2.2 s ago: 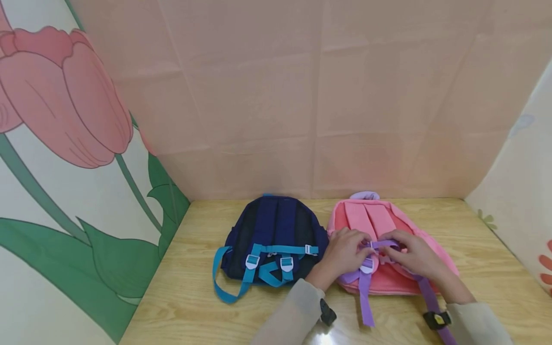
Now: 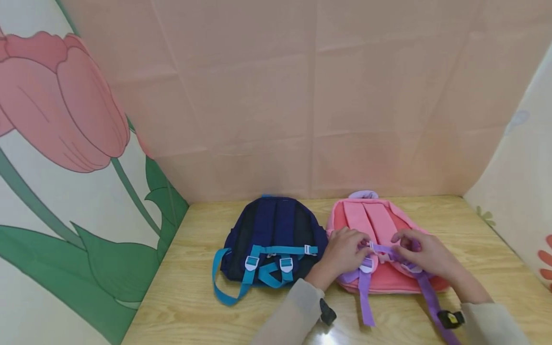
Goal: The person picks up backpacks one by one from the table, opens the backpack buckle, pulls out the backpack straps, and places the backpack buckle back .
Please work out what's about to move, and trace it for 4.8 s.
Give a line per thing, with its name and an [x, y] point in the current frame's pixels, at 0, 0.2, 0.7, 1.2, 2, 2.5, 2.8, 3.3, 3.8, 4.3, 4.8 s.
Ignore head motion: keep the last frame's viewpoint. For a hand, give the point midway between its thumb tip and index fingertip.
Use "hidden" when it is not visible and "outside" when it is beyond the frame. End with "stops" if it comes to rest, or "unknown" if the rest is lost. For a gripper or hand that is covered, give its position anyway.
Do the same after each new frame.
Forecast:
purple backpack strap with slider buckle: [379, 248] [380, 249] [379, 246] [380, 245] [380, 246] [383, 248] [384, 248] [386, 249] [388, 249] [391, 249] [394, 251]
right hand: [404, 247] [407, 252] [398, 247] [391, 249] [392, 250] [397, 251] [400, 252] [402, 253] [405, 254] [410, 255] [414, 255]

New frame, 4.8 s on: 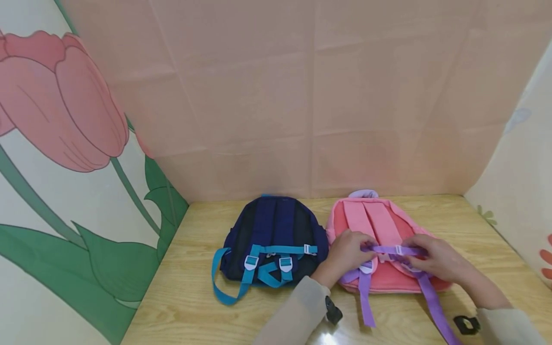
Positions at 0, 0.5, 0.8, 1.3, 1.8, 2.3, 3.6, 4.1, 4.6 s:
purple backpack strap with slider buckle: [394, 250] [399, 250] [401, 250] [404, 251] [407, 251] stops
right hand: [414, 255] [422, 254] [426, 255] [430, 256] [436, 255] [443, 254] stops

